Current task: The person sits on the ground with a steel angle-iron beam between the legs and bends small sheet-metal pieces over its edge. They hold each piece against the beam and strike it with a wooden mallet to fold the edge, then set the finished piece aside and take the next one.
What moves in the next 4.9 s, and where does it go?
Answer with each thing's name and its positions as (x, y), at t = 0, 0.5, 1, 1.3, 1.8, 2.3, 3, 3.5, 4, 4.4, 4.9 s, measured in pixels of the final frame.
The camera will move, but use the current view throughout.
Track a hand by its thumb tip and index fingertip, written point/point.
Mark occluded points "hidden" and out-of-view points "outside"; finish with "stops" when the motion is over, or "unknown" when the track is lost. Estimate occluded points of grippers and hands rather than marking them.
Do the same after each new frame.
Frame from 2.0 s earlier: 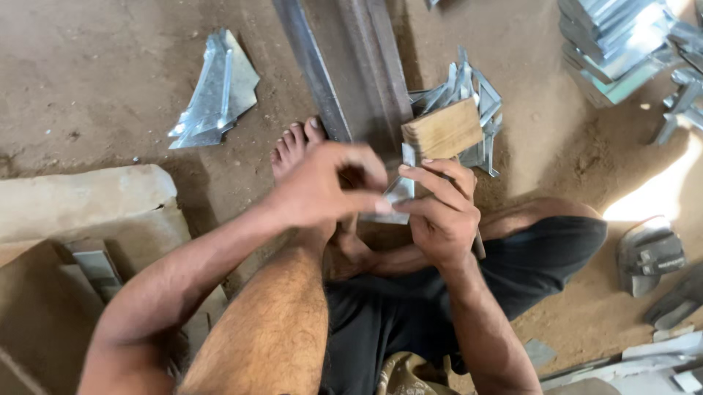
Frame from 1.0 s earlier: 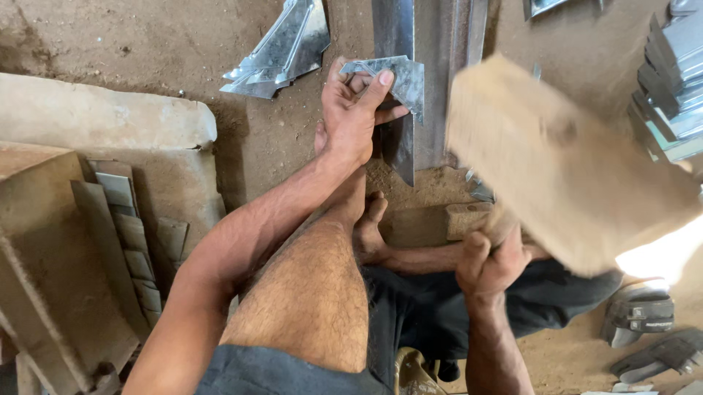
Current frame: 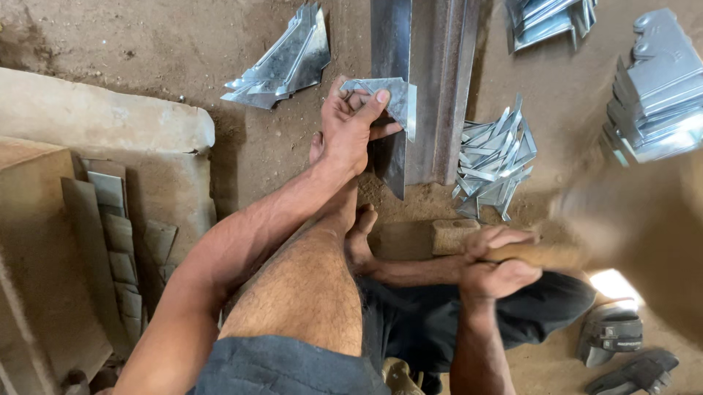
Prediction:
wooden mallet: (637, 225) (476, 111) (642, 351) (571, 147) (484, 130) (560, 133) (599, 169) (561, 136) (619, 220) (432, 171) (517, 152)
small triangular sheet-metal piece: (393, 97) (389, 102) (392, 108) (392, 115) (394, 114) (465, 116) (451, 120) (456, 107) (379, 70) (312, 39) hidden
left hand: (383, 95)/(369, 95) (379, 103)/(367, 103) (391, 116)/(374, 82) (397, 131)/(374, 98) (399, 131)/(376, 96) (434, 142)/(449, 123) (414, 147)/(420, 133) (416, 146)/(421, 133) (464, 155)/(473, 146) (286, 69)/(282, 33) (397, 135)/(406, 108)
right hand: (521, 242)/(488, 238) (481, 205)/(455, 221) (620, 336)/(556, 316) (496, 232)/(463, 230) (481, 212)/(444, 228) (504, 223)/(491, 218) (503, 232)/(494, 230) (497, 227)/(507, 213) (513, 280)/(499, 270) (427, 254)/(444, 239) (467, 250)/(463, 263)

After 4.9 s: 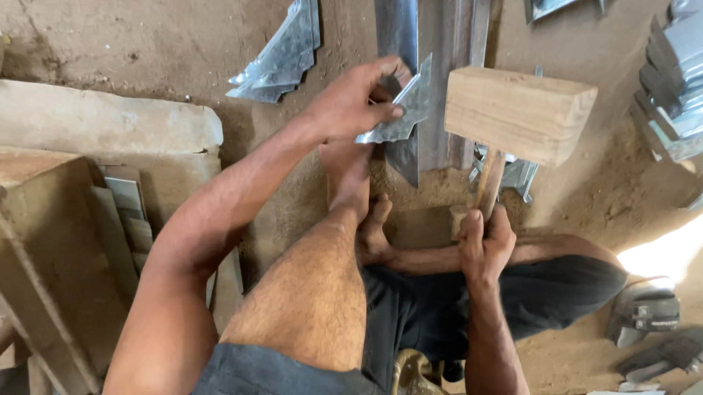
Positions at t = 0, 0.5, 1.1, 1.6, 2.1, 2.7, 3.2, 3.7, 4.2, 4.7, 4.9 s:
wooden mallet: (516, 116) (616, 129) (667, 138) (698, 182) (571, 107) (635, 65) (608, 144) (525, 72) (627, 122) (531, 122) (524, 127)
small triangular sheet-metal piece: (408, 110) (407, 114) (405, 106) (402, 94) (399, 83) (398, 67) (474, 69) (445, 65) (454, 73) (465, 66) (459, 81)
left hand: (405, 110)/(412, 85) (401, 113)/(402, 88) (401, 104)/(400, 79) (392, 97)/(392, 70) (394, 90)/(383, 73) (394, 84)/(371, 82) (458, 68)/(455, 54) (444, 30)/(443, 19) (443, 34)/(443, 21) (449, 36)/(455, 18) (460, 145)/(470, 134)
right hand: (475, 208)/(472, 221) (525, 240)/(505, 237) (555, 268)/(525, 257) (549, 226)/(523, 230) (474, 196)/(468, 202) (533, 165)/(482, 178) (518, 216)/(506, 223) (501, 195)/(501, 185) (515, 208)/(513, 193) (495, 213)/(521, 199) (490, 228)/(530, 203)

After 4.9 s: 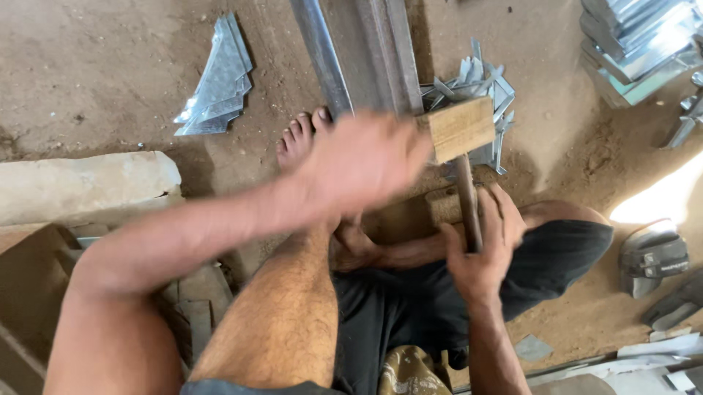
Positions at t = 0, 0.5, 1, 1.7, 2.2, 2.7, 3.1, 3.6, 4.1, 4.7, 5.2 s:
wooden mallet: (457, 131) (455, 138) (555, 144) (471, 106) (461, 87) (553, 66) (599, 44) (483, 59) (569, 61) (578, 57) (479, 87)
small triangular sheet-metal piece: (394, 97) (377, 145) (344, 91) (341, 90) (341, 85) (342, 87) (342, 86) (339, 89) (335, 86) (412, 67) (407, 81)
left hand: (398, 161)/(405, 150) (375, 141)/(366, 142) (328, 90)/(325, 96) (326, 87)/(317, 100) (325, 86)/(318, 93) (326, 84)/(320, 89) (326, 84)/(313, 82) (345, 96)/(318, 69) (345, 94)/(317, 71) (389, 118)/(400, 90) (378, 123)/(379, 107)
right hand: (449, 225)/(475, 198) (429, 189)/(446, 165) (460, 217)/(460, 213) (455, 195)/(460, 209) (444, 187)/(443, 172) (485, 198)/(458, 207) (510, 177)/(482, 191) (477, 180)/(439, 195) (460, 171)/(434, 180) (499, 186)/(493, 169) (464, 189)/(469, 168)

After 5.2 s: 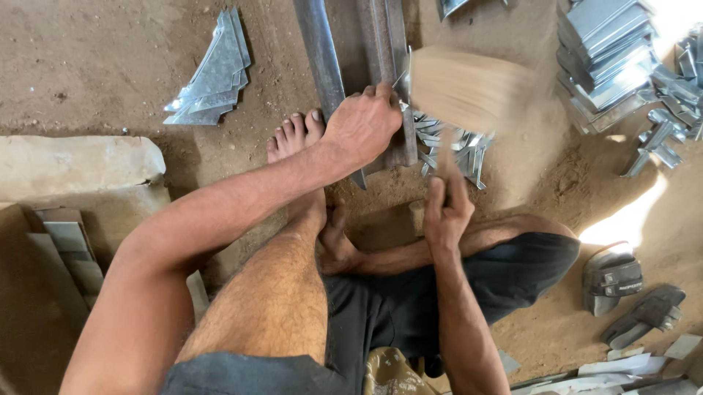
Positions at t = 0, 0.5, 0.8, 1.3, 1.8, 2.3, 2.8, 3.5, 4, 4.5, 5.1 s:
wooden mallet: (467, 92) (516, 91) (538, 108) (421, 135) (473, 127) (433, 117) (477, 100) (504, 90) (567, 91) (598, 119) (410, 64)
small triangular sheet-metal piece: (404, 83) (405, 79) (415, 72) (242, 46) (247, 50) (247, 34) stops
small triangular sheet-metal piece: hidden hidden hidden hidden hidden (231, 36) (347, 105) (343, 100) (343, 99) (344, 100) (340, 108)
left hand: (376, 119)/(377, 105) (378, 119)/(378, 105) (386, 124)/(395, 106) (219, 69)/(210, 46) (235, 60)/(232, 50) (236, 49)/(224, 40) (344, 103)/(343, 73) (342, 98)/(339, 78) (341, 97)/(336, 79) (342, 97)/(338, 75) (342, 96)/(330, 84)
right hand: (450, 181)/(455, 163) (458, 176)/(459, 164) (478, 195)/(477, 181) (410, 213)/(416, 203) (430, 212)/(426, 205) (417, 211)/(416, 200) (436, 198)/(434, 206) (427, 169)/(436, 180) (491, 215)/(482, 220) (491, 205)/(464, 206) (418, 167)/(421, 180)

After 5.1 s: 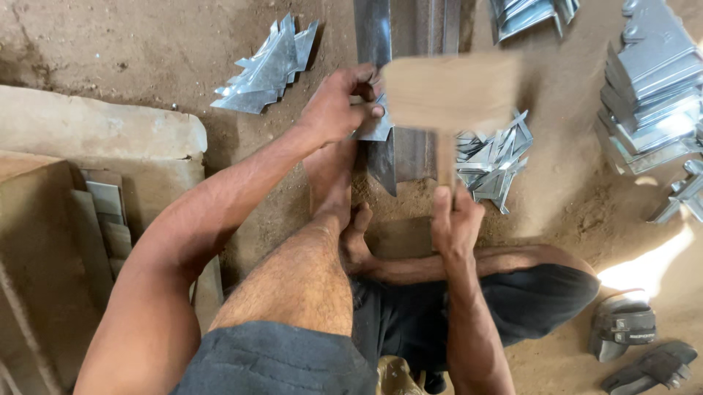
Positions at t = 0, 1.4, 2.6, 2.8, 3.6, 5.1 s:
wooden mallet: (450, 93) (559, 142) (499, 144) (487, 168) (488, 166) (643, 255)
small triangular sheet-metal piece: (377, 123) (447, 101) (431, 87) (423, 87) (378, 86) (380, 88)
left hand: (380, 113)/(372, 100) (429, 105)/(425, 98) (417, 60)/(417, 57) (432, 125)/(444, 119) (366, 80)/(361, 77) (365, 79)/(363, 80)
right hand: (442, 191)/(441, 203) (490, 218)/(480, 225) (465, 226)/(481, 214) (461, 254)/(498, 235) (466, 240)/(478, 237) (513, 245)/(481, 236)

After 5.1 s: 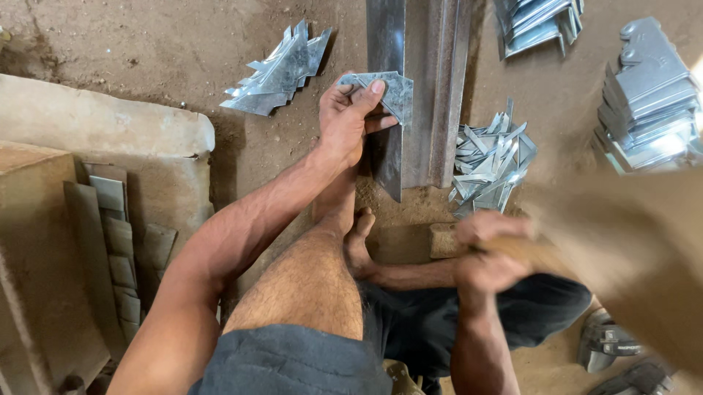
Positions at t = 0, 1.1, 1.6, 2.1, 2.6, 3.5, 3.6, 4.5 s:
wooden mallet: (626, 247) (553, 129) (536, 121) (593, 112) (496, 94) (569, 139) (525, 134) (515, 131)
small triangular sheet-metal piece: (391, 93) (388, 90) (386, 90) (385, 88) (384, 83) (444, 108) stops
left hand: (378, 85)/(376, 86) (373, 79)/(365, 67) (386, 92)/(366, 66) (386, 92)/(369, 64) (391, 91)/(367, 57) (409, 136)/(414, 126) stops
right hand: (513, 238)/(483, 231) (489, 215)/(459, 229) (465, 185)/(443, 203) (506, 194)/(459, 192) (455, 177)/(435, 195) (484, 203)/(487, 188) stops

